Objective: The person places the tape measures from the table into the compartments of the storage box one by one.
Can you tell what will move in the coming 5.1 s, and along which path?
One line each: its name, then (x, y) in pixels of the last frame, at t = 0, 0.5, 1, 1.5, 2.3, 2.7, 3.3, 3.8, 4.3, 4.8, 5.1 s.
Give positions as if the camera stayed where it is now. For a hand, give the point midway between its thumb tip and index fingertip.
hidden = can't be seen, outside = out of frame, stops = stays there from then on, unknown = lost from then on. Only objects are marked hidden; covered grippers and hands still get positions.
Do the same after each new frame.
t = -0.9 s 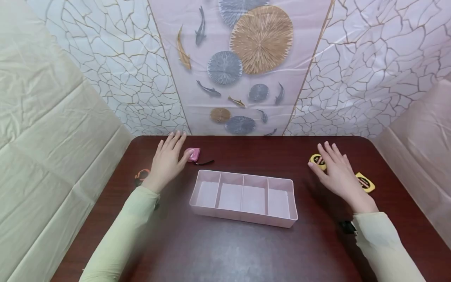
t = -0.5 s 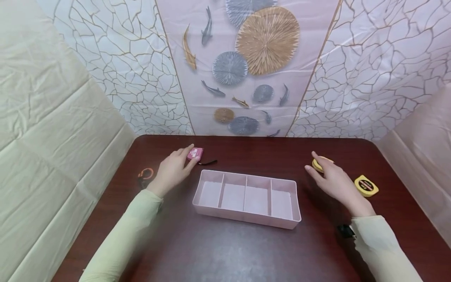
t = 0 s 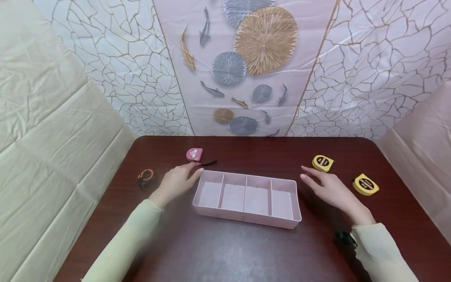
pink four-compartment storage box: (247, 199) (246, 199) (248, 199) (252, 195) (258, 191) stops
left hand: (206, 167) (203, 180) (206, 180) (210, 177) (217, 174) stops
right hand: (304, 171) (296, 185) (297, 185) (299, 179) (303, 173) (303, 174) (303, 175) (303, 175) (309, 169) (343, 156) (359, 159)

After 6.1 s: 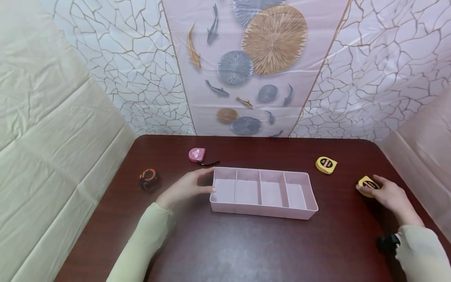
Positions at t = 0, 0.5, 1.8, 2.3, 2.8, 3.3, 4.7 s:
yellow tape measure: (368, 186) (368, 186) (377, 178) (375, 172) (369, 162) (354, 146) (288, 132)
right hand: (370, 179) (367, 181) (375, 173) (373, 168) (365, 156) (349, 141) (285, 132)

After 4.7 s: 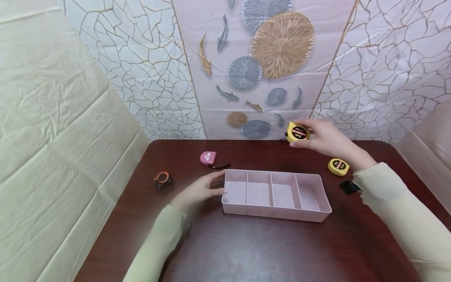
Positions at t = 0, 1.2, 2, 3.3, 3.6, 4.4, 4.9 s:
yellow tape measure: (298, 133) (263, 133) (246, 151) (242, 170) (240, 174) (239, 175) (237, 178)
right hand: (295, 133) (260, 135) (244, 152) (241, 173) (241, 176) (238, 178) (237, 180)

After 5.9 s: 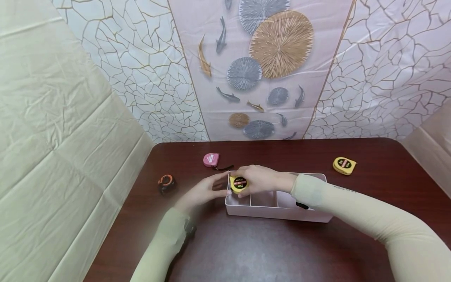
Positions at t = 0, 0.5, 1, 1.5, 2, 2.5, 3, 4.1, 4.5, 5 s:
yellow tape measure: (239, 184) (239, 184) (239, 185) (239, 186) (240, 192) stops
right hand: (239, 185) (239, 186) (239, 187) (240, 188) (240, 189) (241, 184) (244, 174) (269, 157) (282, 151) (295, 143)

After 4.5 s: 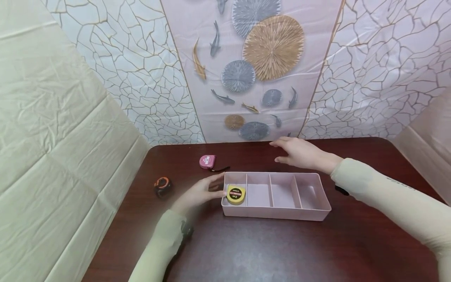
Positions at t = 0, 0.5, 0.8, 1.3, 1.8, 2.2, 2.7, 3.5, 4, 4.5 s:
right hand: (277, 151) (289, 143) (298, 138) (308, 131) (315, 129) (321, 131) (324, 134) (331, 149) (334, 156) (335, 159)

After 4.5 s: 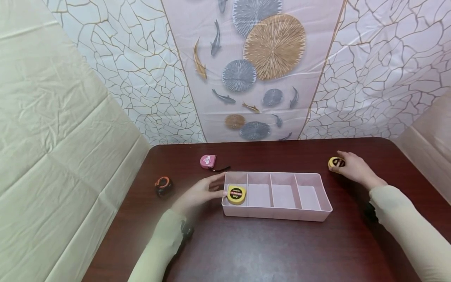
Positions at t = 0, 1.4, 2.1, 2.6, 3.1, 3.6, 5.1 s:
yellow tape measure: (337, 164) (338, 165) (339, 165) (340, 163) (343, 161) (344, 160) (354, 154)
right hand: (337, 159) (340, 163) (341, 164) (341, 163) (344, 160) (346, 158) (355, 152)

